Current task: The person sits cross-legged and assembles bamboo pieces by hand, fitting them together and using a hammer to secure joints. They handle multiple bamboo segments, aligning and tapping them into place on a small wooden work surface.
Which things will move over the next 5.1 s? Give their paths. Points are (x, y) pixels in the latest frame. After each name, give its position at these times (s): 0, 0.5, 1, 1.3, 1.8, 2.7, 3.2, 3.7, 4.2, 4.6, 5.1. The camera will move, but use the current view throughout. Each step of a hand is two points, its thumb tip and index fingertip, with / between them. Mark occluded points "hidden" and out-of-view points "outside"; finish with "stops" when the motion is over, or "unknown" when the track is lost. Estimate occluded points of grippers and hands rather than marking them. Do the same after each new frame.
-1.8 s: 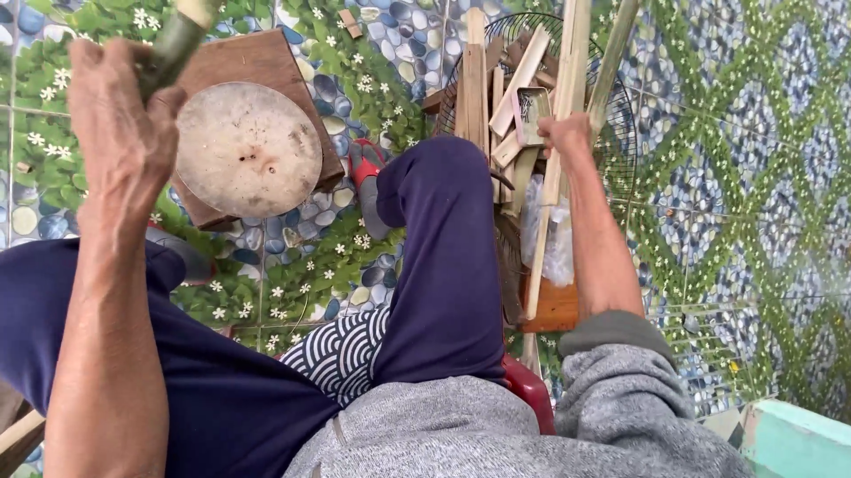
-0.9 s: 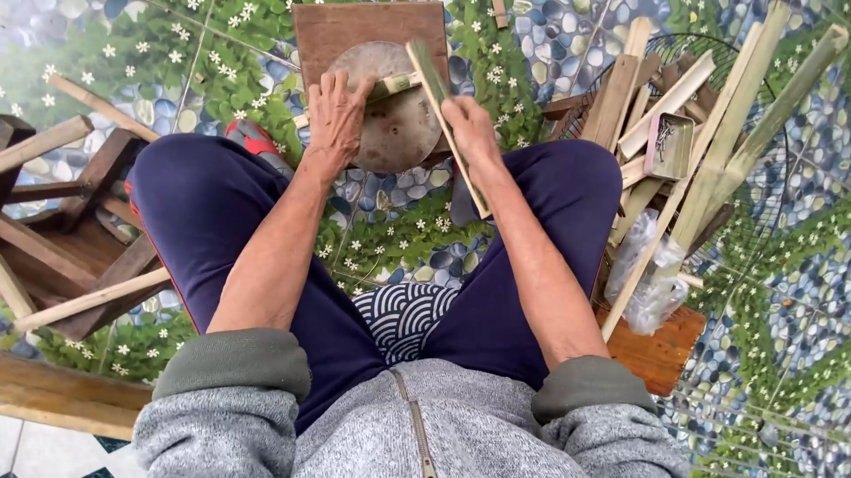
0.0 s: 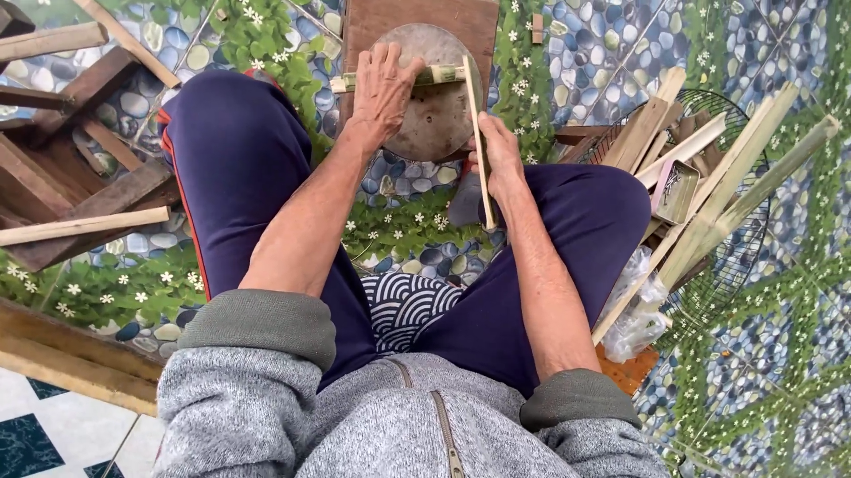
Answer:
split bamboo slat, green outside and pale inside: (479, 142) (477, 142) (476, 139) (474, 141) (482, 135) (479, 120) (491, 123) (473, 143) stops
left hand: (384, 85)/(414, 66) (385, 87)/(416, 63) (373, 90)/(418, 61) (380, 81)/(411, 66) (425, 107)/(422, 67) (470, 29)/(470, 34) (437, 59)/(442, 46) (413, 81)/(424, 67) (416, 78)/(424, 68) (416, 89)/(423, 68) (406, 85)/(423, 68)
right hand: (481, 114)/(471, 120) (477, 118)/(480, 114) (474, 117)/(480, 113) (476, 116)/(471, 117) (490, 98)/(469, 107) (509, 84)/(439, 93) (492, 101)/(491, 100) (471, 121)/(482, 103) stops

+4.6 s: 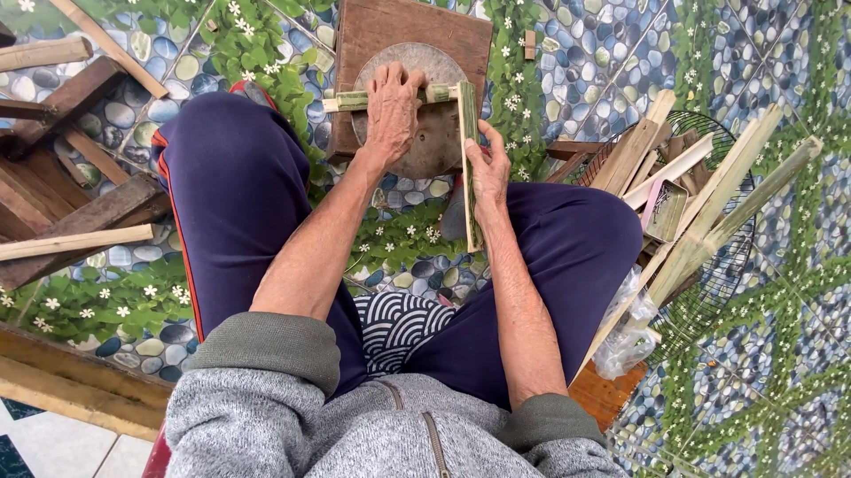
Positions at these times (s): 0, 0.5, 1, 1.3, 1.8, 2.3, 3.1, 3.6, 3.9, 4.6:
split bamboo slat, green outside and pale inside: (469, 167) (469, 164) (470, 162) (469, 158) (414, 126) (407, 137) (468, 120) (446, 92) (440, 85) (451, 86)
claw hammer with dark wooden handle: hidden hidden hidden hidden hidden (570, 309) (695, 238) (559, 94) (536, 105) (565, 92)
left hand: (413, 106)/(420, 87) (404, 103)/(421, 86) (411, 99)/(421, 84) (420, 83)/(427, 74) (418, 79)/(427, 76) (420, 103)/(417, 89) (478, 132)/(487, 101) (444, 116)/(457, 76) (443, 109)/(455, 67) (454, 111)/(467, 70)
right hand: (468, 141)/(479, 123) (471, 139)/(474, 121) (467, 139)/(478, 115) (466, 135)/(479, 115) (623, 166)/(629, 144) (575, 258)/(607, 245) (688, 212)/(702, 194) (558, 72)/(558, 57) (536, 82)/(547, 63) (553, 83)/(574, 63)

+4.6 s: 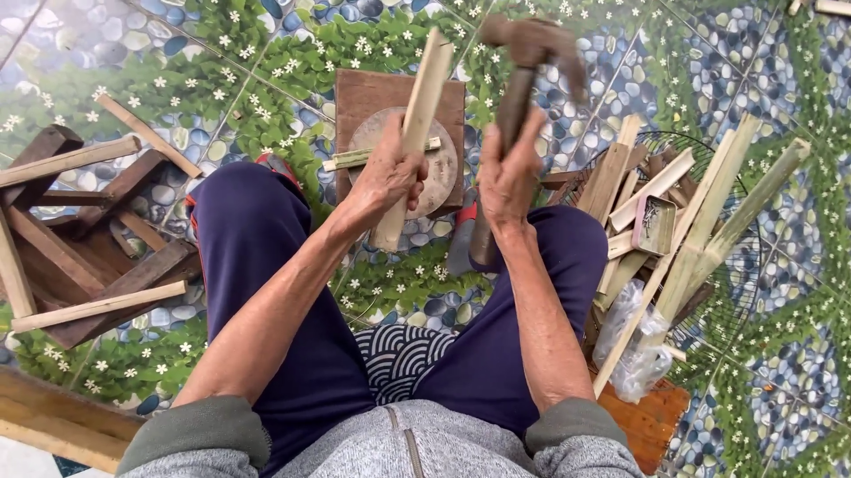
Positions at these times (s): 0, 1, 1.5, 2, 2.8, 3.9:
split bamboo slat, green outside and pale inside: (412, 139) (406, 134) (404, 136) (421, 138) (402, 115) (397, 145)
claw hammer with dark wooden handle: (508, 133) (504, 134) (520, 121) (501, 139) (489, 145) (485, 146)
left hand: (417, 159)/(425, 125) (407, 154)/(413, 121) (403, 157)/(412, 122) (418, 158)/(431, 123) (394, 150)/(402, 108) (411, 156)/(407, 131)
right hand: (496, 127)/(511, 109) (494, 124)/(504, 107) (510, 118)/(528, 95) (488, 132)/(502, 111) (480, 136)/(485, 122) (476, 129)/(496, 117)

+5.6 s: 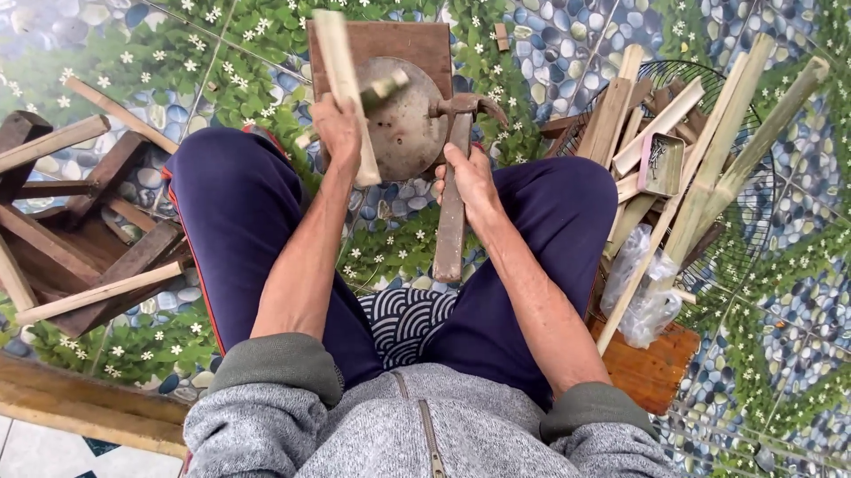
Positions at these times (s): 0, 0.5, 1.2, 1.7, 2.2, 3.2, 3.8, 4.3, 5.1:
split bamboo slat, green outside and pale inside: (346, 98) (344, 95) (397, 124) (399, 119) (402, 119) (403, 117) (403, 119) (400, 115) (365, 62)
claw hammer with dark wooden handle: (455, 183) (438, 162) (458, 140) (462, 127) (461, 130) (462, 125) (463, 114) (463, 120) (443, 99)
left hand: (351, 97)/(346, 111) (342, 97)/(334, 99) (417, 137)/(399, 114) (406, 126)/(400, 129) (401, 123)/(398, 125) (410, 124)/(407, 138) (408, 122)/(407, 135) (406, 114)/(404, 119) (382, 68)/(387, 48)
right hand: (447, 148)/(447, 152) (425, 132)/(429, 136) (451, 114)/(465, 106) (459, 102)/(480, 90) (453, 107)/(478, 92) (449, 108)/(462, 95) (450, 97)/(462, 80) (454, 96)/(477, 81) (445, 119)/(435, 104)

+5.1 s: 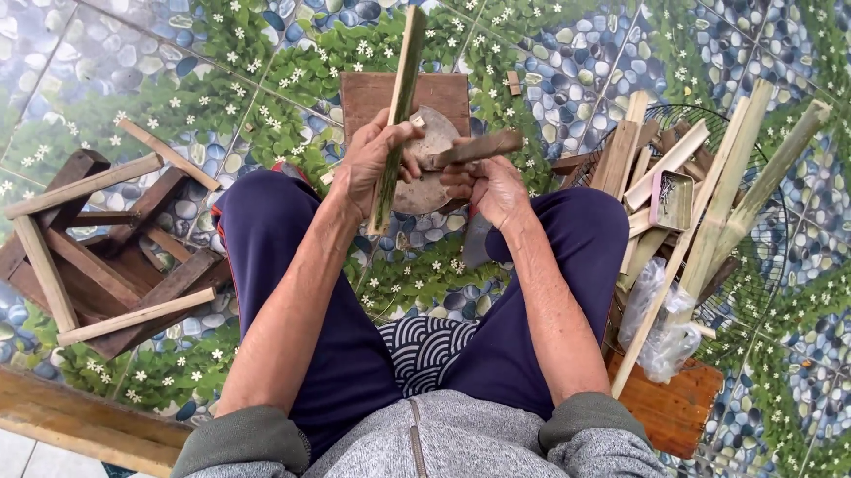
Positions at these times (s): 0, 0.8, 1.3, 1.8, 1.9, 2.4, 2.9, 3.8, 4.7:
split bamboo slat, green outside and pale inside: (398, 122) (401, 154) (444, 178) (444, 180) (444, 182) (460, 185) (467, 191) (447, 156) (466, 158)
claw hammer with dark wooden handle: (465, 151) (535, 112) (579, 120) (606, 114) (616, 113) (653, 122) (666, 114) (803, 181) (758, 176)
left hand: (414, 128)/(417, 109) (420, 150)/(427, 153) (455, 187)/(470, 166) (456, 192)/(473, 172) (456, 194)/(472, 176) (472, 178)/(482, 152) (479, 184)/(484, 153) (455, 145)/(459, 137) (481, 156)/(478, 146)
right hand: (467, 169)/(457, 155) (506, 108)/(508, 124) (594, 80)/(573, 99) (629, 76)/(600, 95) (641, 79)/(609, 97) (642, 102)/(614, 127) (643, 103)/(608, 128) (783, 145)/(724, 172) (737, 159)/(736, 168)

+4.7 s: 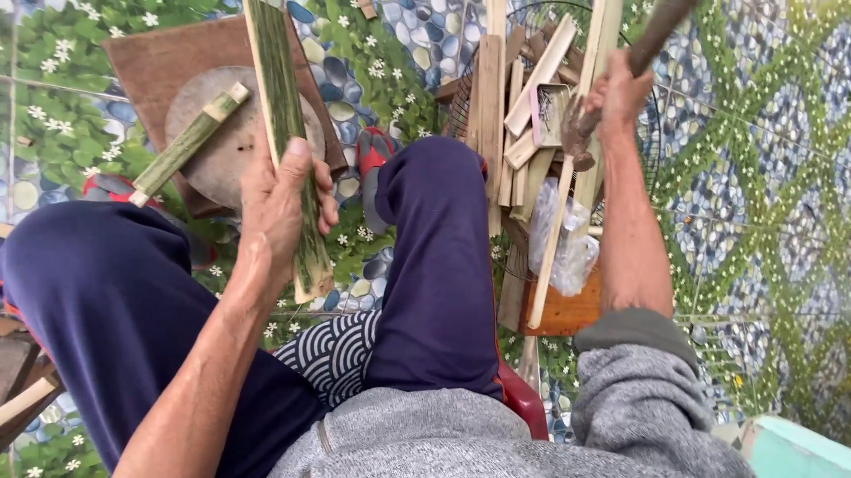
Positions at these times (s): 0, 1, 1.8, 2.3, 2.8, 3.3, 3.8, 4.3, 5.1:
split bamboo slat, green outside and pale inside: (289, 143) (216, 133) (197, 165) (229, 141) (244, 143) (297, 132) (319, 163) (324, 145) (311, 77)
claw hammer with dark wooden handle: (625, 73) (436, 59) (624, 134) (488, 155) (491, 134) stops
small metal nail: hidden (281, 125) (260, 144) (293, 142) (326, 154) (357, 166) (551, 104) hidden hidden
left hand: (303, 140)/(303, 120) (264, 138)/(282, 135) (251, 138)/(259, 171) (289, 137)/(288, 153) (301, 140)/(299, 155) (348, 163)/(345, 186) (342, 153)/(345, 146) (333, 146)/(356, 137) (187, 90)/(189, 73)
right hand: (604, 57)/(605, 66) (434, 22)/(440, 71) (584, 122)/(581, 151) (480, 177)/(492, 181) (488, 167)/(483, 171) (362, 178)/(366, 152) (551, 118)/(550, 115) (559, 59)/(564, 50) (322, 33)/(310, 22)

